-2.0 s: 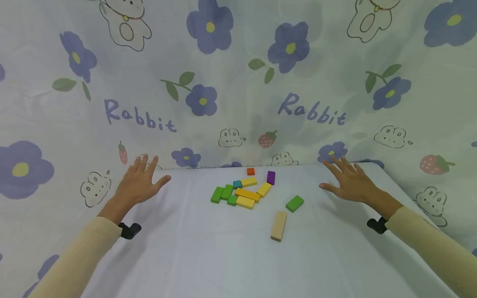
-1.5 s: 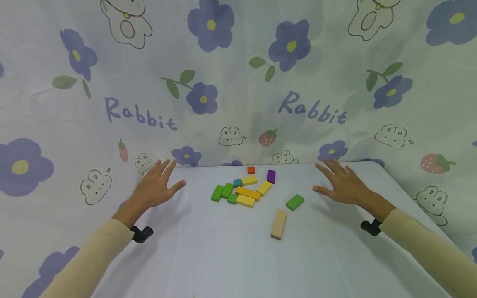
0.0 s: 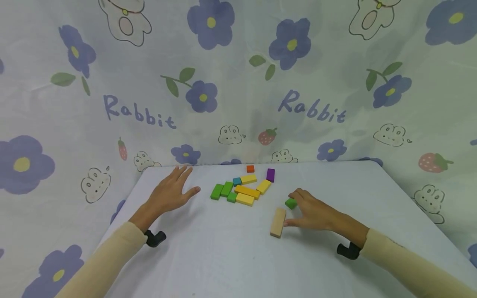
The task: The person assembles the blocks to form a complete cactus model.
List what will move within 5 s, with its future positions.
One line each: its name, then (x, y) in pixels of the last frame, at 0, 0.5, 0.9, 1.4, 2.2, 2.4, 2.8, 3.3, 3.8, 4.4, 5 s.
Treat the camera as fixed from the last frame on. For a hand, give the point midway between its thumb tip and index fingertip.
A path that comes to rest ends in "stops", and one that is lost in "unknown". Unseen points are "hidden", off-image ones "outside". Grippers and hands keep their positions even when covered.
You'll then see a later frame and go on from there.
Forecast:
long natural wood block: (278, 223) (278, 223) (277, 221) (274, 227) (269, 247) stops
long orange-yellow block: (247, 192) (247, 192) (247, 192) (247, 192) (247, 192) (247, 192) (247, 192) (252, 191) (253, 192) (252, 192) (259, 197)
right hand: (283, 213) (275, 226) (273, 225) (268, 229) (263, 251) stops

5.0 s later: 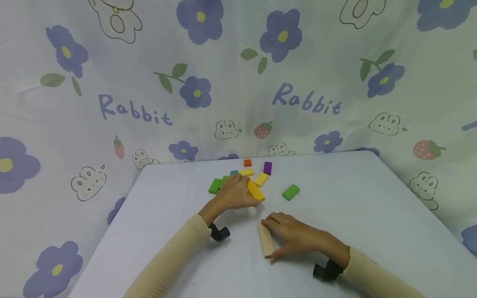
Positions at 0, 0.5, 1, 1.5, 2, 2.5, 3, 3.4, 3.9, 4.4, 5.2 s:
long natural wood block: (265, 239) (266, 239) (266, 241) (267, 241) (266, 242) (265, 244) (264, 244) (264, 245) stops
long orange-yellow block: (255, 190) (258, 203) (259, 207) (259, 210) (259, 211) (259, 212) (259, 213) stops
left hand: (250, 192) (254, 205) (256, 209) (256, 213) (256, 212) (255, 215) (256, 214) (255, 215) (256, 219) (257, 229) (260, 235)
right hand: (261, 244) (264, 247) (267, 249) (268, 249) (267, 250) (266, 253) (266, 253) (265, 253) (265, 256) (265, 257) (264, 252)

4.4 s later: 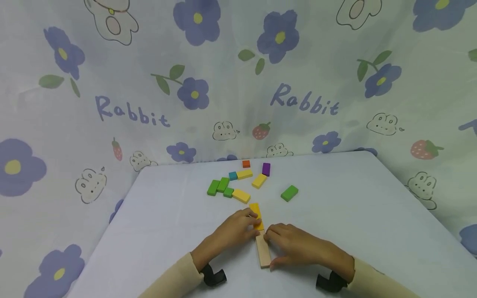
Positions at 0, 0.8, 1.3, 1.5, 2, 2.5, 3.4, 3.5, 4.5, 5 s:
small teal block: (233, 175) (233, 175) (233, 175) (233, 175) (233, 175) (233, 175) (232, 177) (232, 176) (240, 167) (252, 181)
left hand: (256, 230) (259, 236) (259, 236) (259, 236) (259, 236) (259, 237) (259, 237) (259, 237) (260, 241) (260, 242)
right hand: (264, 258) (262, 254) (265, 229) (265, 211) (250, 181) (233, 175) (228, 179) (228, 178) (236, 169) (249, 184)

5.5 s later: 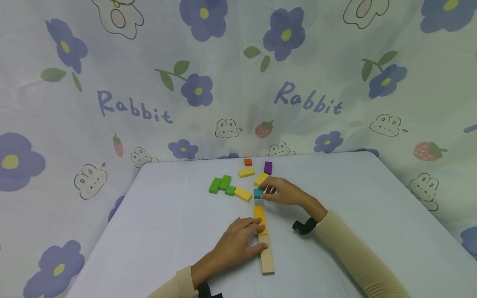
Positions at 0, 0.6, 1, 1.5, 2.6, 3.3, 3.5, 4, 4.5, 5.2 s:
right hand: (255, 195) (254, 206) stops

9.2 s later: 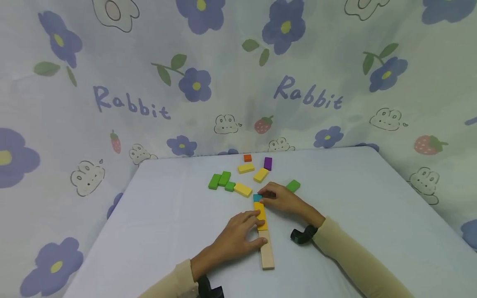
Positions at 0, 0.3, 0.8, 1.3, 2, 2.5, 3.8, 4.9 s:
green rectangular block: (293, 186) (293, 186) (293, 186) (293, 186) (293, 186) (293, 186) (289, 188) (277, 213)
right hand: (254, 199) (254, 199) (255, 199) (255, 200) (254, 200) (275, 185) (286, 190) (273, 218)

